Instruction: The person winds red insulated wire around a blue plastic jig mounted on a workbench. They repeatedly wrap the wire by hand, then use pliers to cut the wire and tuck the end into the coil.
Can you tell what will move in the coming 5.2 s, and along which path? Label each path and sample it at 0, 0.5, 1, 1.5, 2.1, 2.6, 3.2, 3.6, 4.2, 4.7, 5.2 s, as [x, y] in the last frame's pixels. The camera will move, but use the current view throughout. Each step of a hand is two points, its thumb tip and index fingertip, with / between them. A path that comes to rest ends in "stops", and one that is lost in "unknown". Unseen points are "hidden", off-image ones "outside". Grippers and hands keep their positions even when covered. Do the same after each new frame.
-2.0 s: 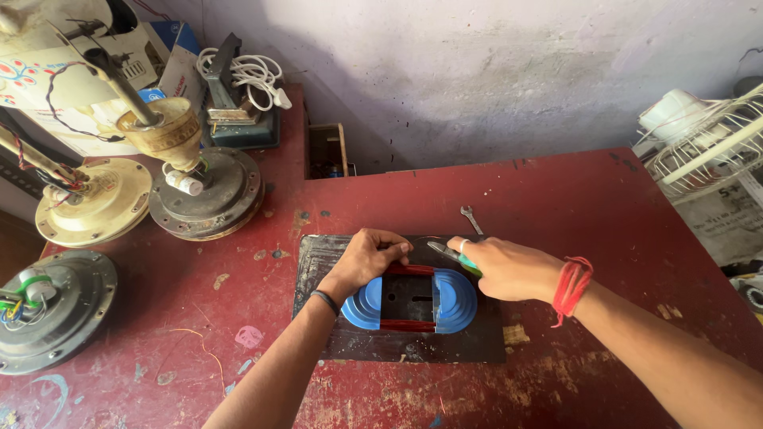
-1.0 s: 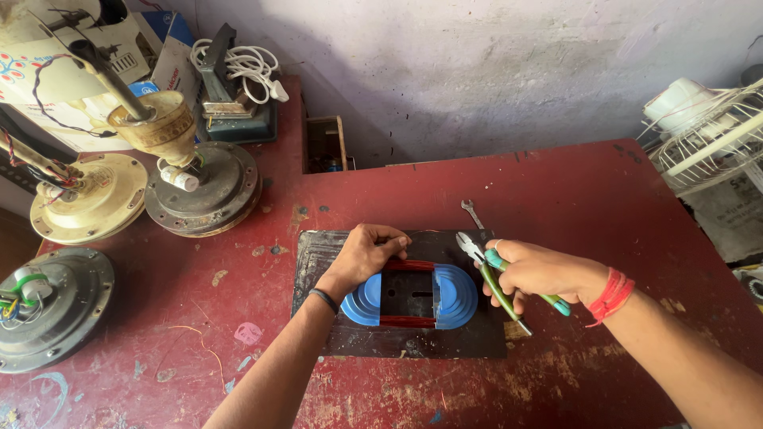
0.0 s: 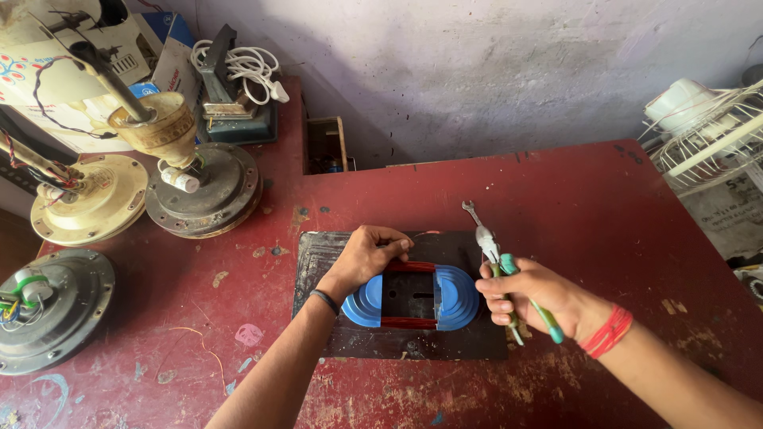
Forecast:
green-handled cutting pliers: [508, 280] [533, 269] [548, 289] stops
blue winding jig on black base: [409, 296] [409, 296] [409, 296] [417, 314] [414, 316] [415, 317] [405, 303] [401, 301] [401, 299] [399, 299] [395, 297]
red wire coil: [409, 267] [408, 267] [410, 266] [425, 282] [427, 286] [428, 285] [408, 268] [399, 265] [396, 264] [396, 265] [401, 262]
left hand: [408, 243]/[410, 249] [406, 241]/[409, 246] [407, 243]/[409, 246] [413, 288]/[421, 271] [412, 286]/[414, 284] [413, 278]/[418, 280] [394, 273]/[396, 270] [390, 270]/[390, 268] [388, 270]/[389, 267] [389, 267]/[387, 272] [390, 269]/[390, 264]
right hand: [483, 283]/[488, 279] [532, 285]/[545, 282] [417, 237]/[417, 236] [442, 251]/[442, 251] [445, 259]/[445, 258] [447, 279]/[453, 279] [434, 259]/[435, 244] [424, 265]/[404, 242] [412, 259]/[391, 237] [420, 257]/[410, 255] [403, 299]/[401, 276]

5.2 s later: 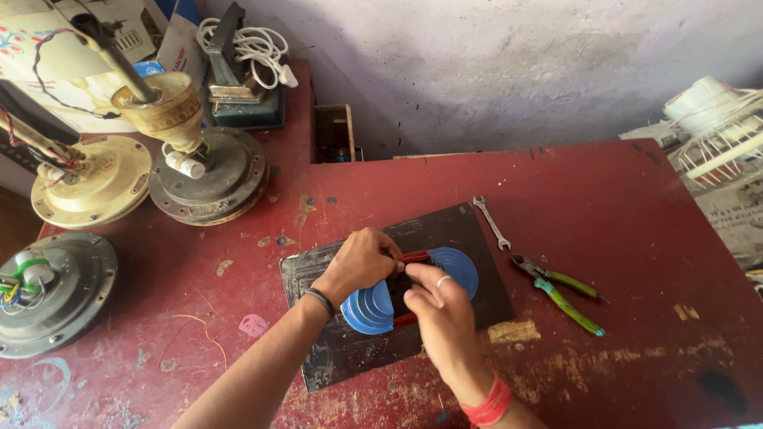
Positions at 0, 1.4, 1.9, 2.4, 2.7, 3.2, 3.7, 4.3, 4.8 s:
left hand: [398, 264]/[397, 260] [397, 265]/[396, 261] [398, 269]/[399, 263] [405, 278]/[403, 258] [404, 279]/[401, 263] [398, 271]/[389, 247] stops
right hand: [412, 296]/[409, 272] [414, 266]/[410, 275] [404, 224]/[406, 229] [404, 214]/[411, 214] [405, 213]/[414, 213] [422, 280]/[412, 263] [433, 283]/[410, 264] [429, 272]/[422, 266] [425, 277]/[416, 268]

